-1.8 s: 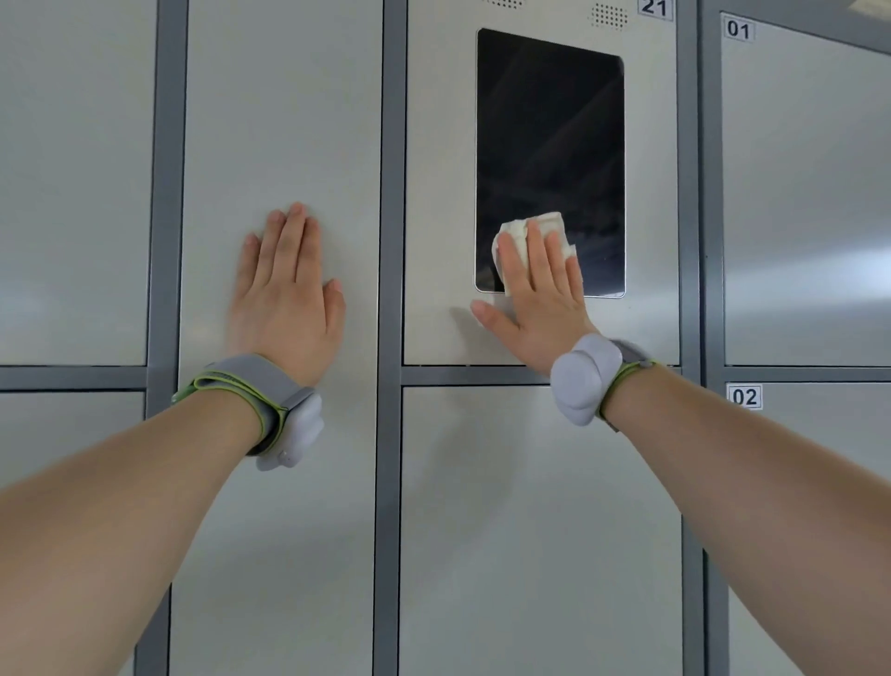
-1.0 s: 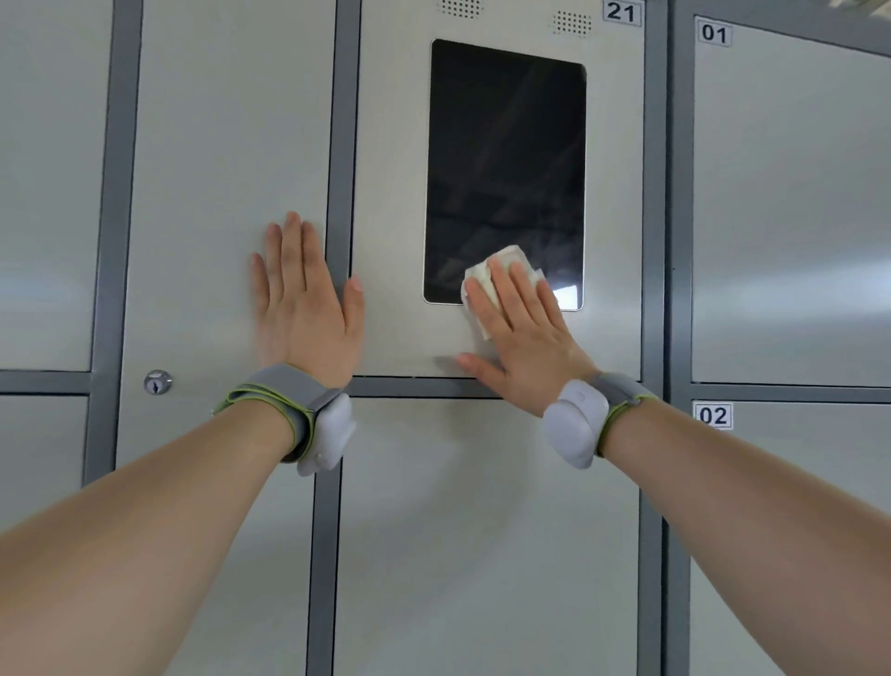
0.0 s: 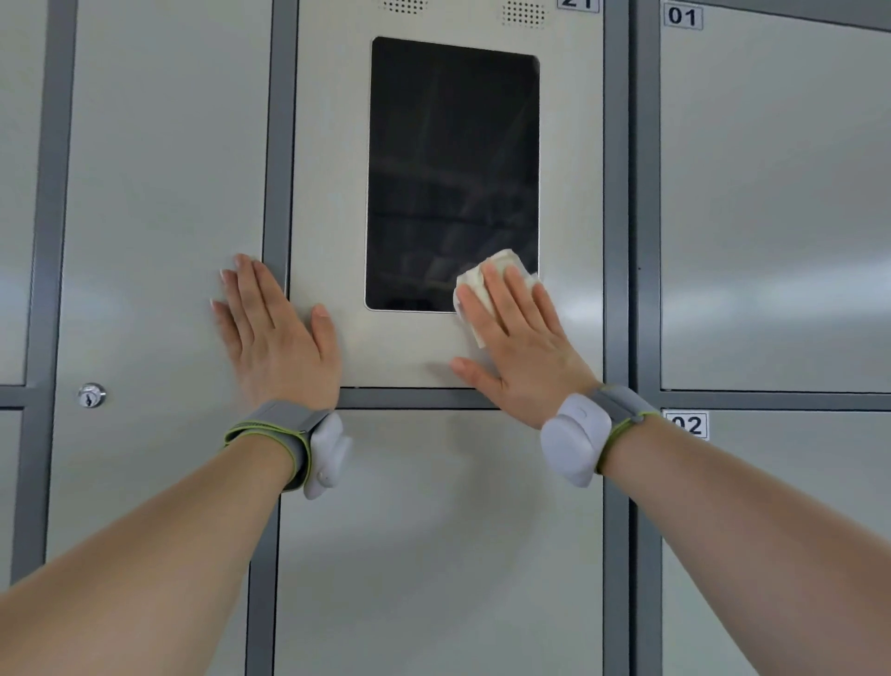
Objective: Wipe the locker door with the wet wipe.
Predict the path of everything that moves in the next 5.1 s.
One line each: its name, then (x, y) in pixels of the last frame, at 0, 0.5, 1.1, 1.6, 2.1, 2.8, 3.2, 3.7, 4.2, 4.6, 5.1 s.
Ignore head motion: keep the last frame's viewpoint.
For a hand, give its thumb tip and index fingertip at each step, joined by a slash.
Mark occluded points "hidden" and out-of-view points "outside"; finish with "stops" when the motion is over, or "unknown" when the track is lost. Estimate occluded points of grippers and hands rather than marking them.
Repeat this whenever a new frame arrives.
white wet wipe: (494, 289) (504, 287) (561, 259) (572, 271) (588, 278) (589, 307) (591, 307) (583, 340) (559, 348) (489, 372) (465, 362)
left hand: (311, 306)/(245, 263) (313, 307)/(247, 264) (317, 312)/(252, 268) (317, 314)/(253, 270) (318, 315)/(253, 270) (318, 315)/(252, 267) (323, 316)/(258, 271) (307, 338)/(264, 276) (303, 345)/(267, 281) (300, 347)/(267, 283) (291, 354)/(270, 291)
right hand: (454, 353)/(465, 277) (462, 350)/(479, 275) (498, 304)/(535, 235) (509, 313)/(542, 245) (524, 322)/(552, 257) (530, 364)/(553, 288) (531, 350)/(562, 285) (524, 379)/(558, 312) (496, 384)/(535, 318) (433, 433)/(471, 349) (404, 418)/(444, 341)

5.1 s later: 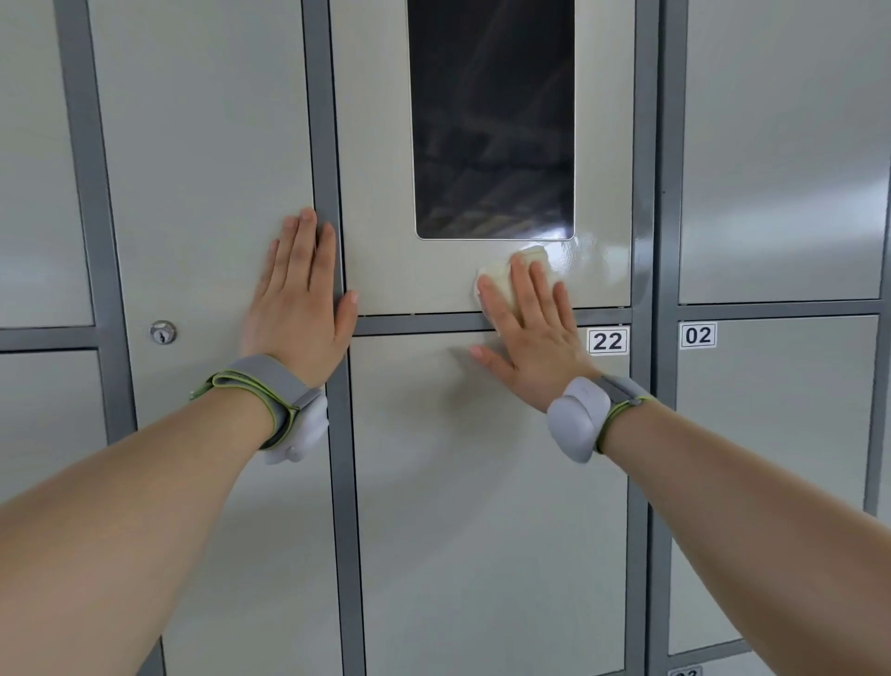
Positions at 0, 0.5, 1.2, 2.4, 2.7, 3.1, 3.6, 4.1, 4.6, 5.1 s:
white wet wipe: (517, 284) (498, 282) (453, 246) (380, 305) (389, 296) (385, 331) (387, 359) (394, 380) (408, 353) (455, 363)
left hand: (351, 285)/(319, 226) (337, 292)/(314, 241) (267, 311)/(227, 245) (261, 313)/(227, 249) (258, 315)/(228, 251) (253, 316)/(228, 253) stops
right hand: (466, 337)/(491, 267) (446, 332)/(466, 265) (393, 301)/(420, 232) (330, 376)/(348, 295) (338, 362)/(358, 287) (341, 395)/(356, 322) (343, 426)/(360, 350) (340, 445)/(366, 377) (361, 408)/(387, 341) (392, 402)/(435, 336)

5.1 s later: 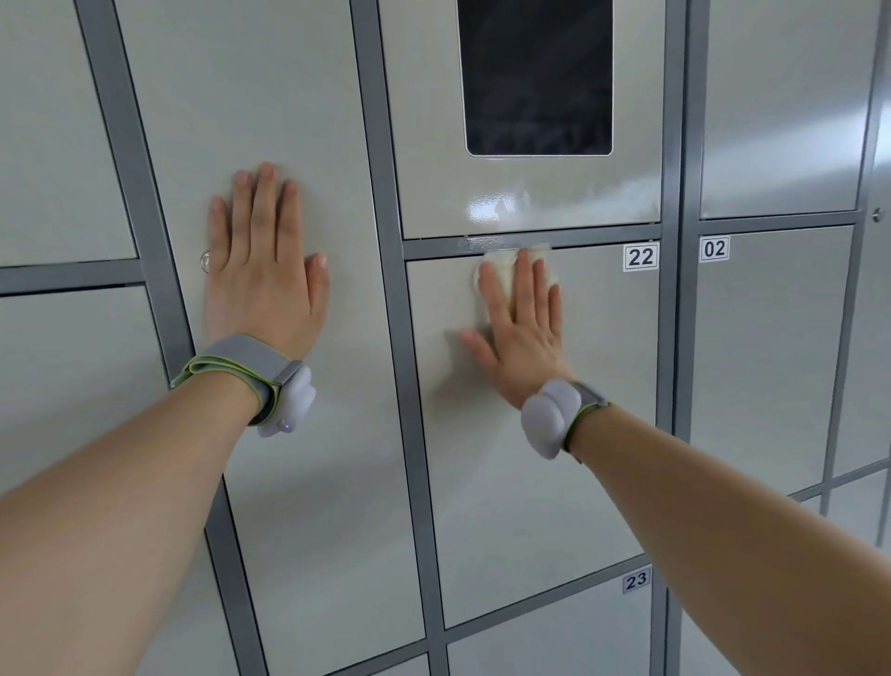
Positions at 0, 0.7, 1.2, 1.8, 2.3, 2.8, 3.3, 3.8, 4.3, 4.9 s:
white wet wipe: (514, 283) (540, 285) (542, 304) (529, 294) (532, 280) (553, 292) (592, 288) (621, 276) (634, 281) (635, 295)
left hand: (310, 246)/(278, 177) (319, 246)/(278, 177) (389, 281)/(351, 216) stops
right hand: (458, 325)/(486, 261) (488, 333)/(513, 264) (505, 355)/(521, 287) (483, 341)/(512, 278) (487, 325)/(511, 265) (501, 333)/(538, 273) (535, 322)/(574, 266) (559, 308)/(604, 256) (571, 286)/(626, 256) (576, 304)/(620, 273)

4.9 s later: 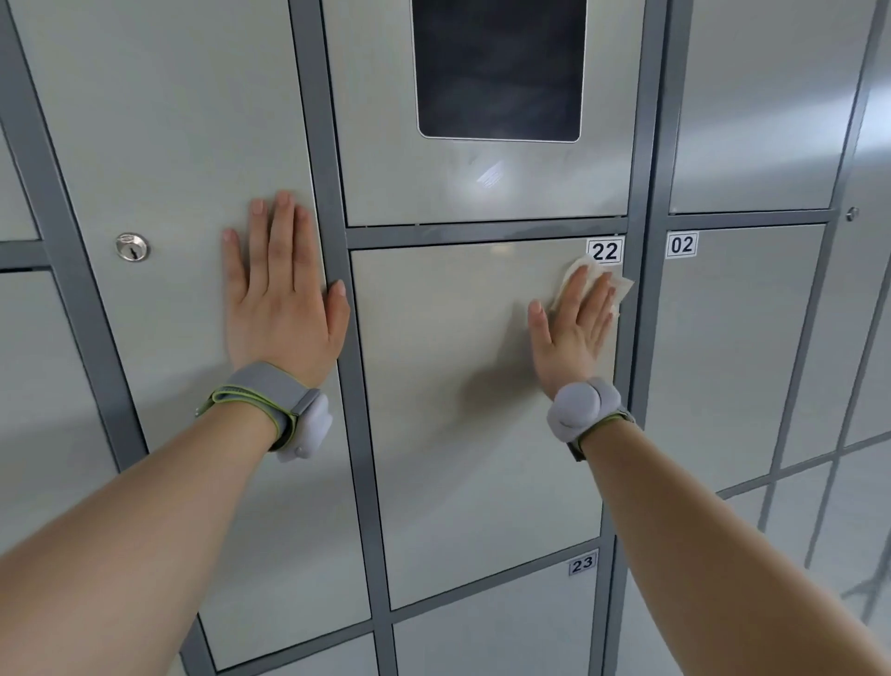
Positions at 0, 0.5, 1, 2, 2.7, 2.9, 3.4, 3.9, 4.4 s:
white wet wipe: (593, 291) (596, 297) (567, 294) (498, 289) (403, 330) (400, 355) (399, 376) (417, 400) (451, 396)
left hand: (330, 273)/(291, 198) (323, 272)/(287, 201) (325, 274)/(290, 204) (256, 349)/(212, 284) (253, 355)/(214, 292) (253, 355)/(213, 291) (248, 354)/(210, 290) (265, 366)/(217, 308) (318, 399)/(270, 348)
right hand: (532, 298)/(582, 265) (536, 309)/(580, 272) (513, 314)/(552, 271) (438, 320)/(477, 264) (357, 390)/(373, 323) (367, 413)/(368, 349) (369, 436)/(369, 372) (386, 458)/(385, 394) (423, 452)/(423, 388)

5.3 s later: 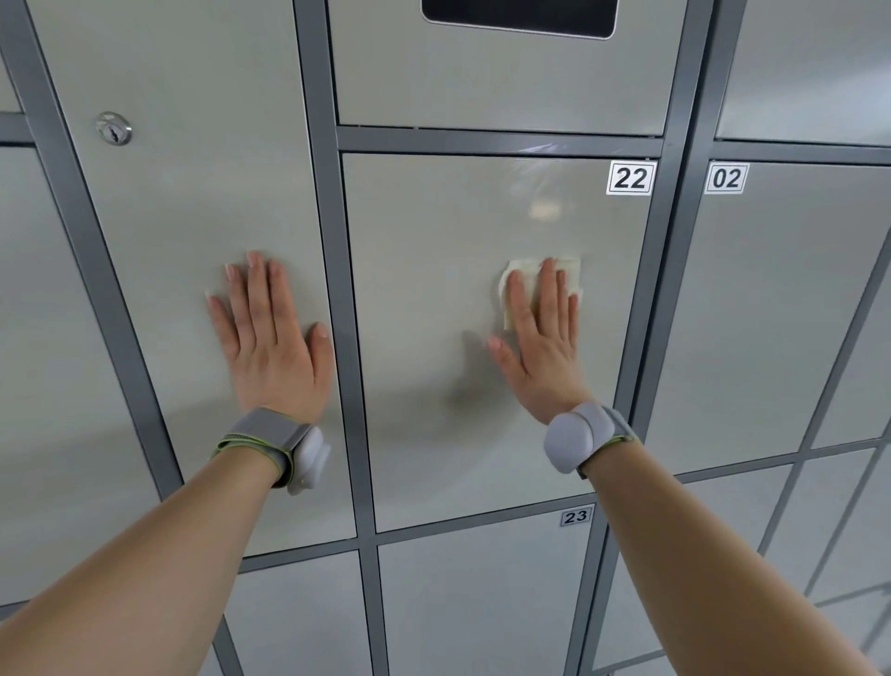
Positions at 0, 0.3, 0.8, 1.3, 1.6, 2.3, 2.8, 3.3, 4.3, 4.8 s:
white wet wipe: (540, 291) (586, 276) (608, 285) (622, 280) (609, 333) (572, 336) (542, 328) (500, 350) (426, 378) (408, 389)
left hand: (310, 314)/(262, 260) (309, 314)/(262, 262) (310, 314)/(264, 262) (312, 314)/(264, 263) (311, 314)/(265, 262) (310, 313)/(263, 262) (310, 315)/(264, 263) (303, 342)/(271, 284) (295, 393)/(269, 337) (295, 393)/(268, 340)
right hand: (489, 329)/(517, 270) (535, 305)/(568, 253) (553, 314)/(590, 264) (565, 305)/(606, 260) (549, 356)/(593, 314) (507, 364)/(555, 315) (488, 359)/(524, 305) (448, 381)/(485, 325) (369, 420)/(404, 357) (357, 437)/(382, 376)

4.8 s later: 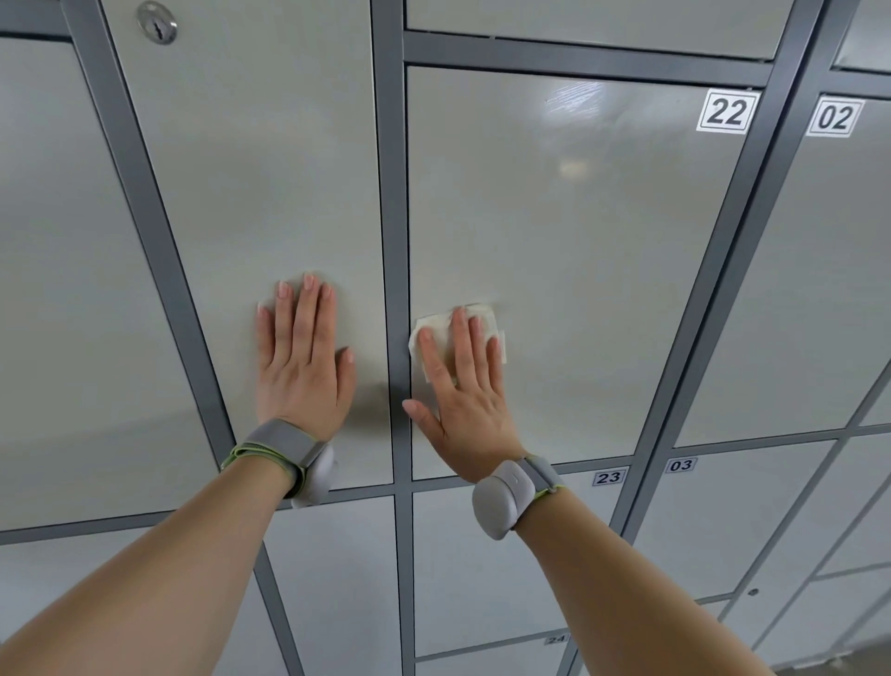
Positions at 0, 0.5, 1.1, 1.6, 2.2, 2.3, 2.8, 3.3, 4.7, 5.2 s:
white wet wipe: (457, 340) (452, 365) (474, 377) (513, 359) (570, 326) (568, 340) (605, 336) (639, 335) (636, 348) (597, 348)
left hand: (340, 338)/(316, 280) (344, 340)/(316, 281) (356, 357)/(319, 306) (364, 363)/(323, 314) (366, 363)/(326, 316) stops
right hand: (405, 386)/(429, 325) (405, 415)/(425, 354) (433, 427)/(450, 365) (466, 389)/(497, 336) (511, 350)/(561, 306) (511, 362)/(558, 321) (545, 352)/(596, 320) (579, 345)/(634, 319) (575, 354)/(626, 328) (536, 357)/(588, 326)

